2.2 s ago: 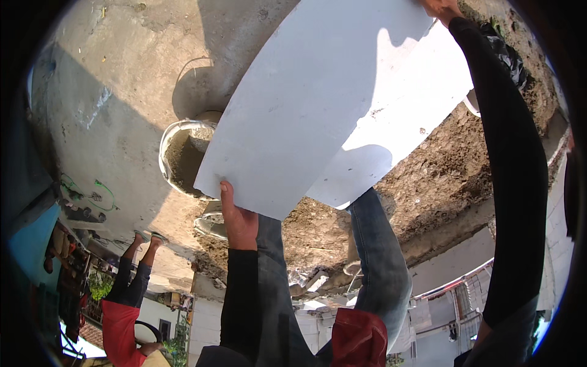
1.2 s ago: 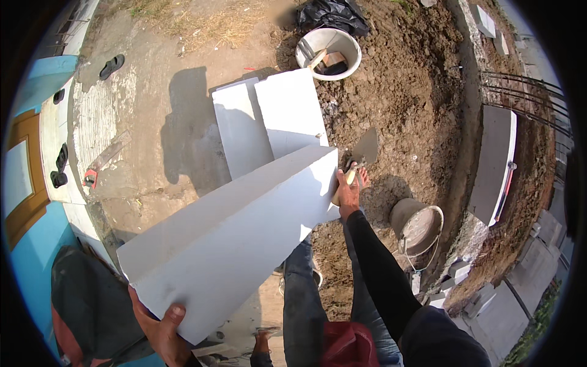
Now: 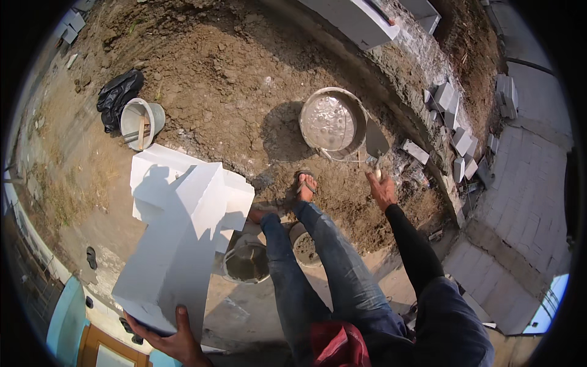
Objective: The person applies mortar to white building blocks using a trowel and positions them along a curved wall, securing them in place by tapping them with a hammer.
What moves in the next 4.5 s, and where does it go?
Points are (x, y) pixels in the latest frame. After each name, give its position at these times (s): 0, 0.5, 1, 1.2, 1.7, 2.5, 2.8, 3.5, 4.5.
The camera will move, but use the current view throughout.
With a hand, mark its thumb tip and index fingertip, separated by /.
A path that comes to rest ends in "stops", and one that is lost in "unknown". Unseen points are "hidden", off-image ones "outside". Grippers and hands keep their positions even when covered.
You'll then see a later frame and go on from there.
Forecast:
white building block: (176, 246) (188, 229) (197, 233) (202, 232) (195, 237) (188, 248) (169, 257) (170, 263) (192, 290)
trowel with wooden handle: (376, 156) (382, 138) (360, 109) (392, 122) (336, 142) (336, 145) (232, 192) (228, 251) (238, 233)
left hand: (178, 306)/(126, 306) (187, 299)/(127, 297) (200, 305)/(133, 299) (200, 306)/(134, 298) (200, 310)/(133, 306) (198, 301)/(133, 284) (183, 294)/(120, 277) (190, 304)/(125, 287) (212, 332)/(153, 330)
right hand: (372, 171)/(375, 172) (366, 133)/(363, 138) (355, 133)/(357, 130) (383, 136)/(387, 135) (336, 151)/(340, 152) (337, 165)/(338, 175) (265, 223)/(269, 214) (252, 269)/(247, 255) (260, 228)/(264, 228)

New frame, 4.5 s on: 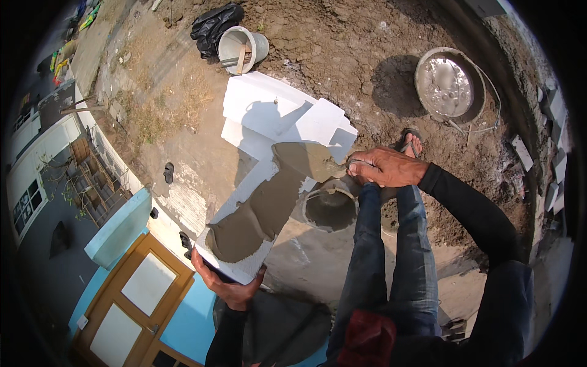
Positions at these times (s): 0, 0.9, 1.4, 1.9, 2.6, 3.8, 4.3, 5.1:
white building block: (257, 216) (262, 216) (258, 209) (257, 209) (255, 206) (264, 184) (266, 184) (261, 193)
trowel with wooden handle: (328, 167) (301, 244) (316, 277) (309, 181) (324, 168) (336, 164) (343, 152) (338, 223)
left hand: (260, 266)/(197, 246) (272, 257)/(208, 233) (270, 251)/(204, 229) (265, 258)/(201, 233) (260, 263)/(194, 244) (257, 253)/(184, 227) (260, 251)/(186, 226) (259, 259)/(188, 238)
right hand: (355, 166)/(358, 170) (323, 237)/(358, 252) (362, 276)/(373, 268) (341, 178)/(351, 178) (348, 165)/(363, 183) (341, 176)/(334, 188) (353, 184)/(359, 175) (377, 220)/(380, 231)

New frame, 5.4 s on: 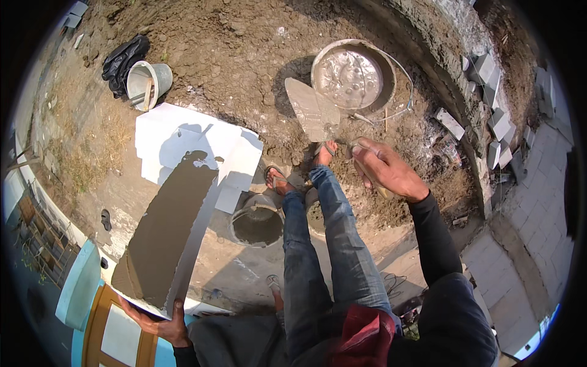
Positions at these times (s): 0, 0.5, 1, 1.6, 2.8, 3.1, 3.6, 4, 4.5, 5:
white building block: (170, 234) (175, 228) (169, 234) (172, 236) (202, 250) (201, 243) (201, 248) (201, 243) (201, 247) (201, 251)
trowel with wooden handle: (328, 127) (346, 94) (316, 111) (254, 137) (242, 145) (258, 132) (258, 144) (249, 135) (254, 149) (231, 139)
left hand: (176, 299)/(119, 292) (175, 298)/(117, 292) (176, 304)/(116, 296) (172, 309)/(121, 307) (188, 335)/(173, 326) (193, 340)/(179, 331) (195, 339)/(183, 331) (196, 336)/(184, 329) stops
right hand: (358, 152)/(355, 157) (341, 103)/(345, 109) (322, 135)/(329, 135) (260, 165)/(266, 156) (261, 143)/(266, 137) (274, 129)/(279, 130) (276, 144)/(281, 144) (261, 138)/(271, 137) (267, 151)/(278, 154) (245, 134)/(258, 143)

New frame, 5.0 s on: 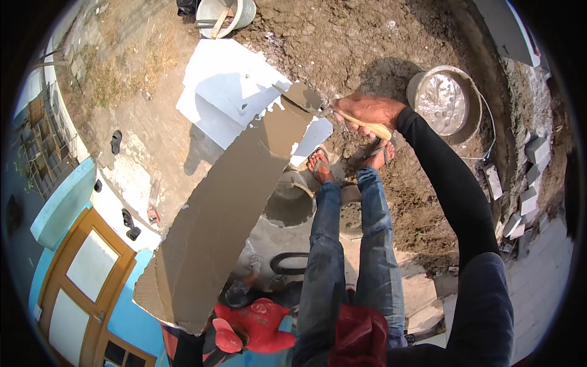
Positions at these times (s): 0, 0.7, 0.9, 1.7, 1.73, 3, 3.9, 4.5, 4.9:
white building block: (220, 216) (225, 211) (225, 210) (224, 199) (221, 202) (246, 158) (216, 137) (227, 132) (240, 143)
trowel with wooden handle: (316, 106) (293, 154) (295, 186) (326, 86) (319, 87) (420, 108) (504, 79) (507, 69) (469, 101)
left hand: (189, 309)/(175, 299) (191, 305)/(178, 295) (191, 305)/(178, 296) (186, 304)/(174, 288) (187, 306)/(174, 289) (198, 269)/(109, 238) (142, 236)/(87, 225) (154, 238)/(84, 224) (179, 262)/(85, 225)
right hand: (338, 108)/(344, 124) (333, 163)/(335, 169) (337, 192)/(341, 184) (338, 89)/(341, 98) (336, 90)/(340, 102) (423, 127)/(427, 126) (496, 85)/(493, 87) (501, 79)/(499, 80) (472, 130)/(471, 128)

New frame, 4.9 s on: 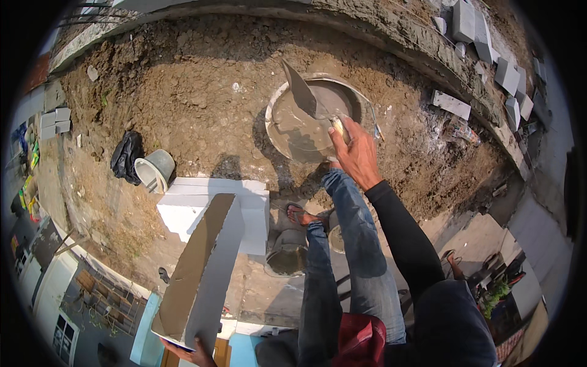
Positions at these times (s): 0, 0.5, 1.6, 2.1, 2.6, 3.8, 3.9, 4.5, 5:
white building block: (202, 271) (201, 272) (203, 257) (205, 256) (203, 258) (203, 261) (204, 262) (200, 277) (205, 268)
trowel with wooden handle: (314, 106) (314, 152) (324, 4) outside (334, 20) (344, 150) (351, 153) (316, 178) (326, 161)
left hand: (196, 334)/(159, 333) (199, 332)/(161, 331) (189, 332)/(166, 330) (190, 330)/(166, 331) (190, 333)/(167, 335) (199, 328)/(168, 331) (201, 328)/(173, 330) (203, 331)/(164, 329) (206, 327)/(171, 327)
right hand: (336, 131)/(344, 121) (328, 153)/(335, 146) (319, 33)/(328, 33) (338, 6)/(345, 5) (322, 48)/(329, 44) (363, 166)/(371, 151) (365, 179)/(371, 164) (348, 187)/(351, 181) (335, 161)/(320, 172)

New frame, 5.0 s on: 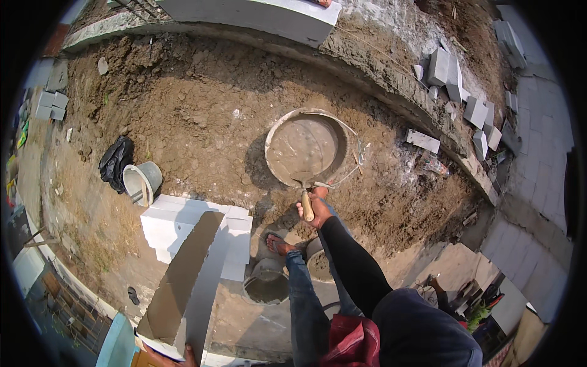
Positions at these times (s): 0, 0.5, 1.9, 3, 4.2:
white building block: (186, 283) (171, 304) (367, 316) (491, 111) (384, 64)
left hand: (188, 345)/(148, 343) (192, 345)/(137, 333) outside/(314, 366) (407, 220)/(379, 213) (415, 206)/(388, 208)
right hand: (309, 190)/(296, 200) (351, 235)/(352, 233) (374, 310)/(379, 290) (518, 148)/(519, 110) (414, 85)/(415, 57)

